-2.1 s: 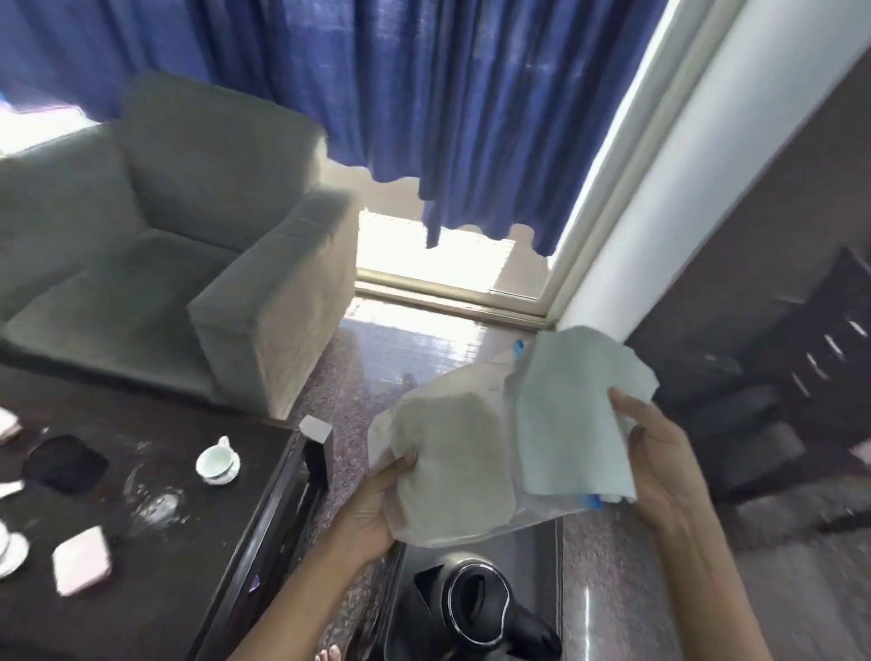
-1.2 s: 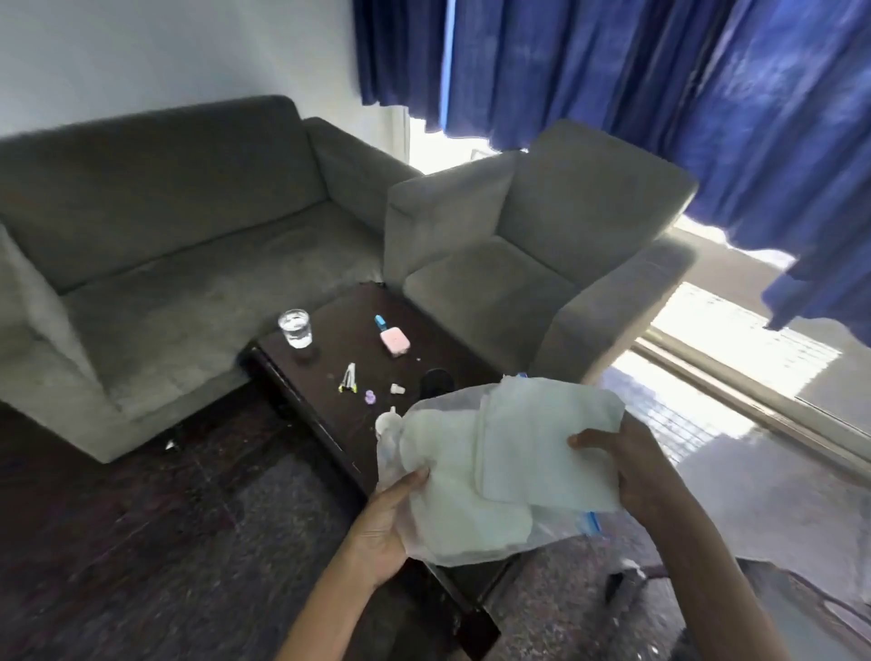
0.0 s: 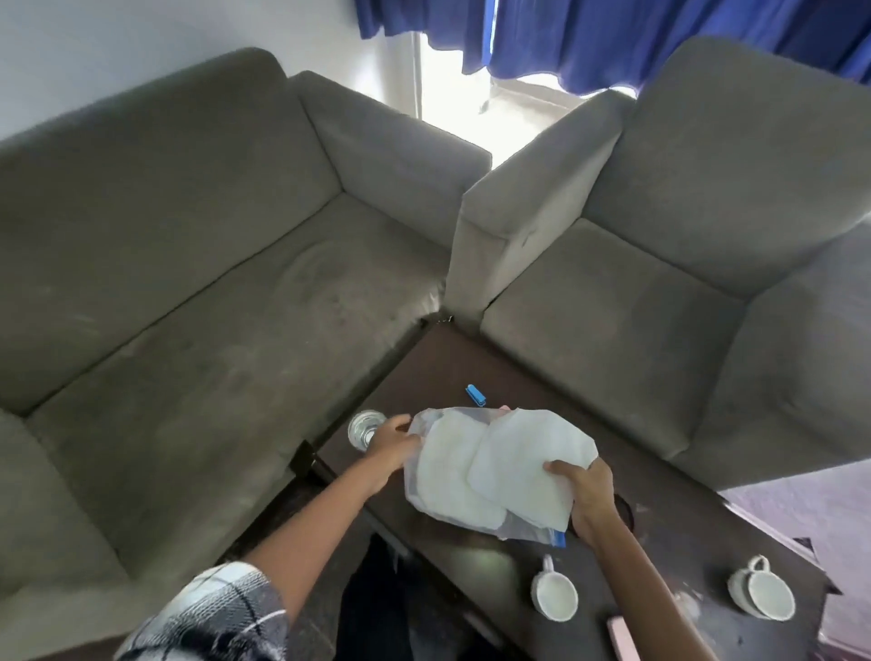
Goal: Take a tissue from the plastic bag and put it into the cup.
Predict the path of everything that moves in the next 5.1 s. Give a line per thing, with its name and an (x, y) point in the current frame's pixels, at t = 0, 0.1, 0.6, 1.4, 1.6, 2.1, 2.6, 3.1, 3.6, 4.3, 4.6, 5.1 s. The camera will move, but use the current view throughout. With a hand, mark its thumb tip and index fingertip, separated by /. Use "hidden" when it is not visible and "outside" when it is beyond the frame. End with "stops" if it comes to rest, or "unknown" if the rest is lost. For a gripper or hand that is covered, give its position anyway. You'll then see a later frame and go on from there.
clear zip bag of tissues: (456, 477) (449, 457) (448, 431) (448, 423) stops
white tissue: (531, 466) (516, 452) (486, 442) (526, 467) (558, 484) (605, 509) (595, 525) (602, 534) (628, 530) (615, 522) stops
left hand: (423, 438)/(413, 415) (420, 416)/(412, 392) (422, 393)/(428, 390) (510, 444)/(521, 437) (536, 463)/(548, 455) (576, 495)/(586, 485) (583, 482)/(586, 500) (567, 504)/(592, 500) (557, 482)/(575, 486) (481, 476)/(496, 476) (404, 457)/(415, 460) (376, 461)/(386, 411)
right hand: (540, 461)/(561, 445) (523, 449)/(543, 437) (485, 436)/(502, 435) (548, 474)/(561, 453) (597, 504)/(604, 471) (633, 536)/(630, 512) (665, 550)/(643, 536) (647, 574)/(657, 565) (669, 557)/(666, 543) (627, 555)/(641, 566) (494, 547)/(490, 538) (411, 531)/(404, 515)

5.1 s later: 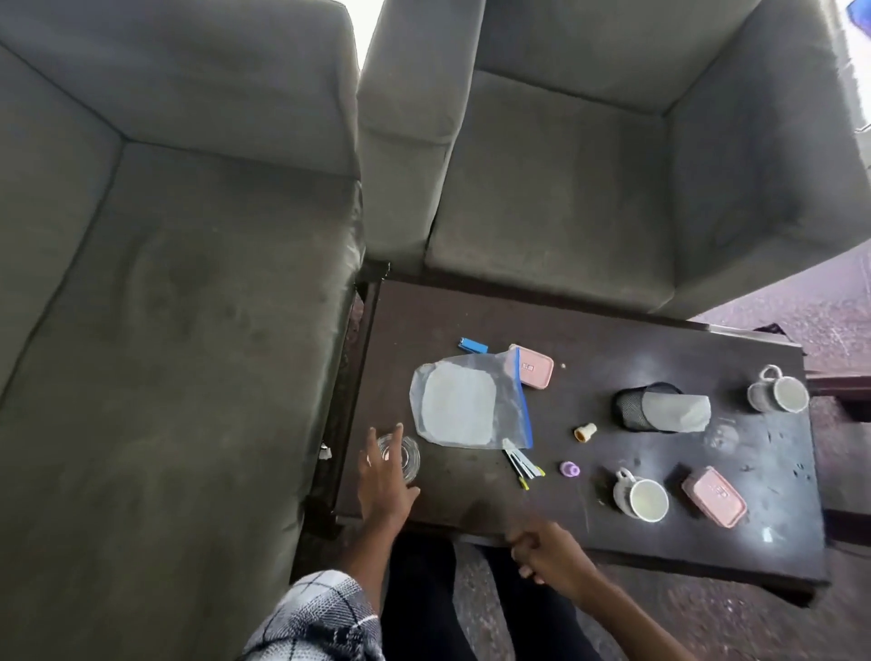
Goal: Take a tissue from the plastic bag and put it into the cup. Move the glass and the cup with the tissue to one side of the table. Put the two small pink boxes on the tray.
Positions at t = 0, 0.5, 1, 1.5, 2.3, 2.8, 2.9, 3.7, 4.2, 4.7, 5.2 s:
white tissue: (676, 412) (676, 412) (676, 412) (676, 412) (655, 363) (635, 340) stops
glass of water: (397, 459) (433, 453) (586, 386) (599, 335) (583, 333) stops
black mesh cup: (645, 408) (645, 408) (645, 408) (649, 407) (633, 364) (616, 340) stops
small pink box: (532, 367) (532, 367) (532, 367) (532, 367) (532, 367) (532, 367) (532, 367) (530, 366) (529, 365) (529, 368) (600, 438)
left hand: (422, 488)/(397, 426) (449, 477)/(439, 422) (583, 401)/(600, 353) (599, 355)/(611, 312) (579, 354)/(592, 308) (576, 354)/(591, 308) (575, 355)/(591, 307) (590, 344)/(571, 313) (478, 399)/(481, 380) (481, 398)/(487, 383) (605, 437)/(594, 392)
right hand: (523, 553)/(512, 547) (616, 566)/(611, 562) (685, 454)/(682, 440) (669, 433)/(666, 425) (643, 386)/(644, 381) (622, 362)/(626, 355) (621, 362)/(624, 355) (617, 393)/(621, 386) (544, 377)/(541, 376) (540, 389)/(538, 390) (624, 446)/(621, 438)

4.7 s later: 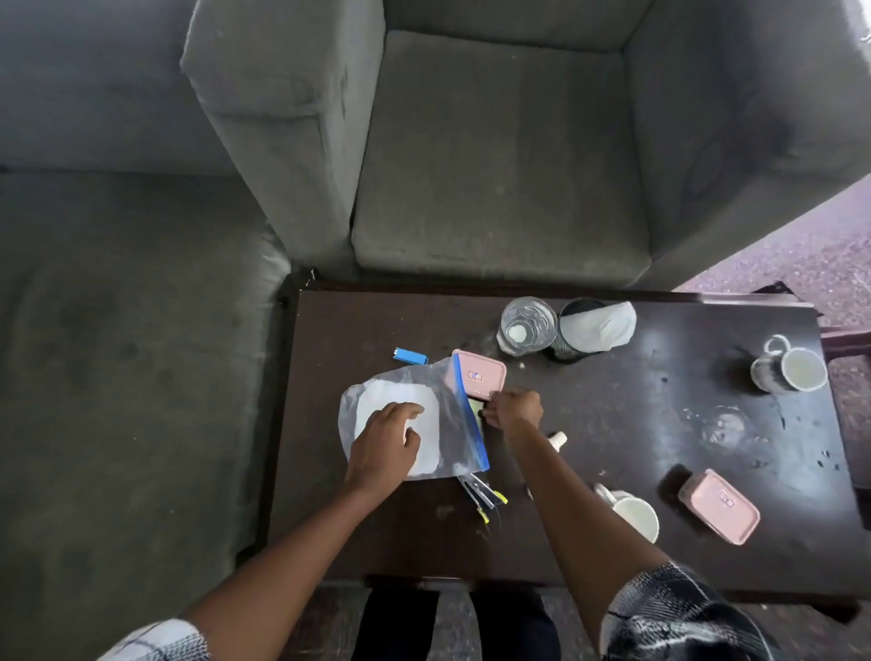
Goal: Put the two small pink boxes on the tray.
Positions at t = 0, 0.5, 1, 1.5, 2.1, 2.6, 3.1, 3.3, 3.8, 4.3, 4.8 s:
small pink box: (479, 375) (553, 468) (652, 473) (782, 504) outside outside outside outside outside outside outside
small pink box: (721, 506) (721, 506) (703, 497) (776, 506) outside outside outside outside outside outside outside
left hand: (411, 425)/(420, 404) (557, 464)/(544, 403) (646, 452)/(645, 460) (783, 478)/(765, 486) outside outside outside outside outside outside outside
right hand: (494, 398)/(494, 399) (584, 472)/(577, 464) (744, 534)/(741, 474) (784, 524)/(820, 504) outside outside outside outside outside outside outside

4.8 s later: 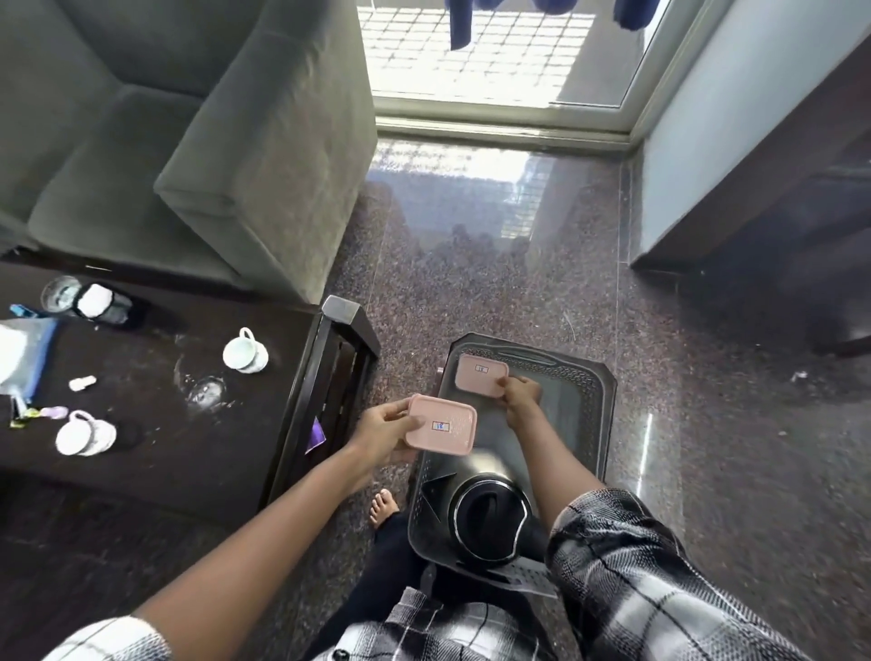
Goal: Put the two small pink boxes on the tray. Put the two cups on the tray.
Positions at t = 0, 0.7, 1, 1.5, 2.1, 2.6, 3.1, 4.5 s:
small pink box: (441, 425) (475, 410) (474, 418) (472, 413) (462, 415) stops
white cup: (84, 436) (84, 436) (84, 436) (84, 436) (84, 436) (84, 436) (84, 436) (31, 414)
left hand: (423, 422)/(418, 402) (445, 406)/(435, 392) (413, 427)/(420, 420) (416, 430)/(419, 420) (380, 439)/(386, 429) (124, 523)/(142, 502) outside outside
right hand: (492, 384)/(493, 380) (494, 417)/(497, 409) (492, 424)/(494, 418) (493, 416)/(497, 401) (476, 378)/(471, 371) (196, 522)/(168, 535) (50, 546)/(27, 559) outside

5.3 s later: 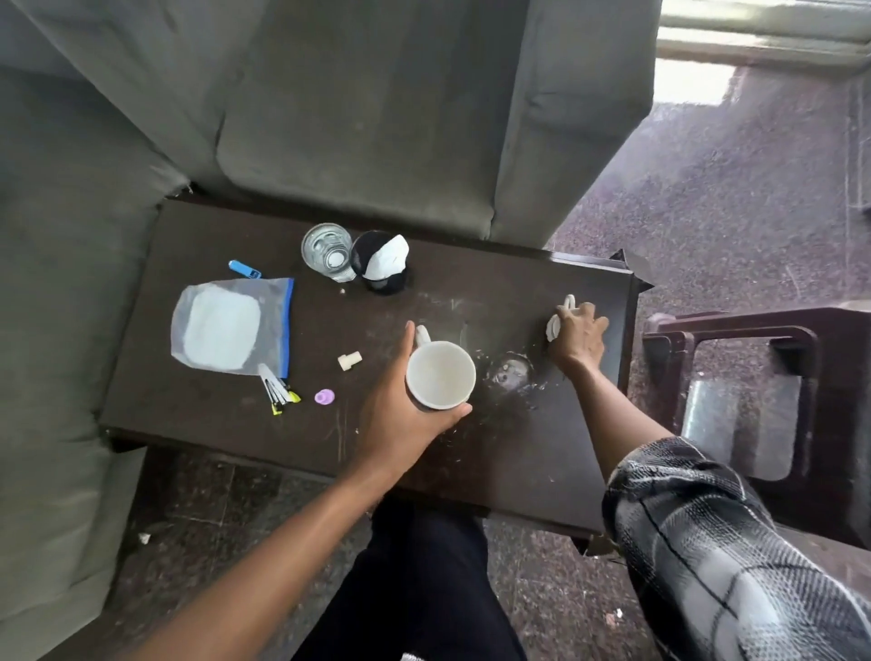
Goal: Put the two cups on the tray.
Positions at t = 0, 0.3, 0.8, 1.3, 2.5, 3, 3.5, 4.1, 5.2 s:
white cup: (440, 375) (450, 385) (534, 565) outside outside outside outside outside outside
white cup: (565, 324) (570, 368) outside outside outside outside outside outside outside
left hand: (470, 409)/(411, 322) (479, 448)/(424, 328) outside/(559, 613) outside outside outside outside outside outside
right hand: (562, 335)/(554, 315) (552, 382)/(563, 349) outside outside outside outside outside outside outside

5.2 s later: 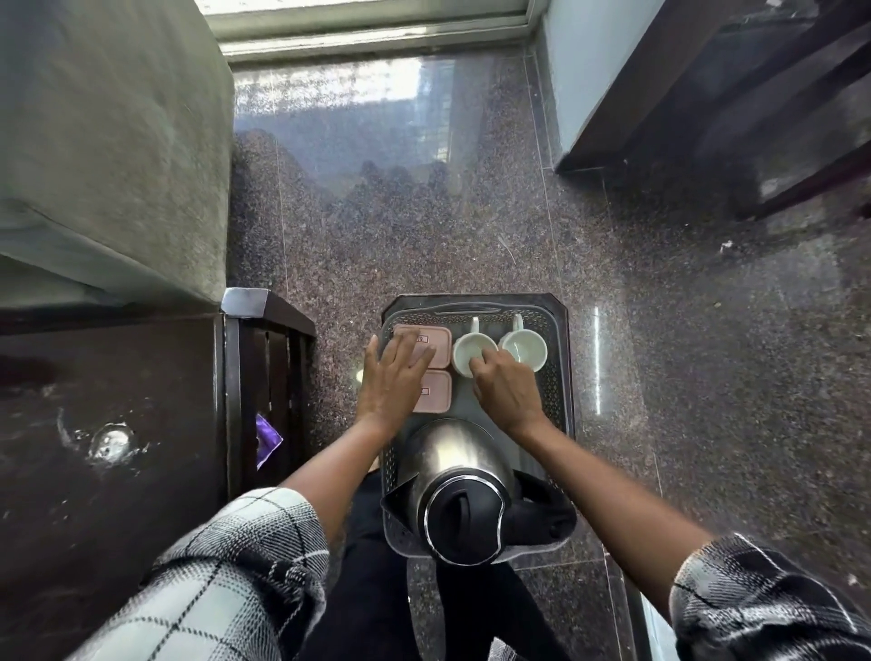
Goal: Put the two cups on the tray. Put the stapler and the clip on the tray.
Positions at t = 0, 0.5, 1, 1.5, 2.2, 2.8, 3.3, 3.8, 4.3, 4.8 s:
left hand: (413, 380)/(429, 342) (322, 422)/(340, 416) outside outside outside outside outside outside outside outside
right hand: (491, 394)/(489, 389) (345, 448)/(340, 433) outside outside outside outside outside outside outside outside

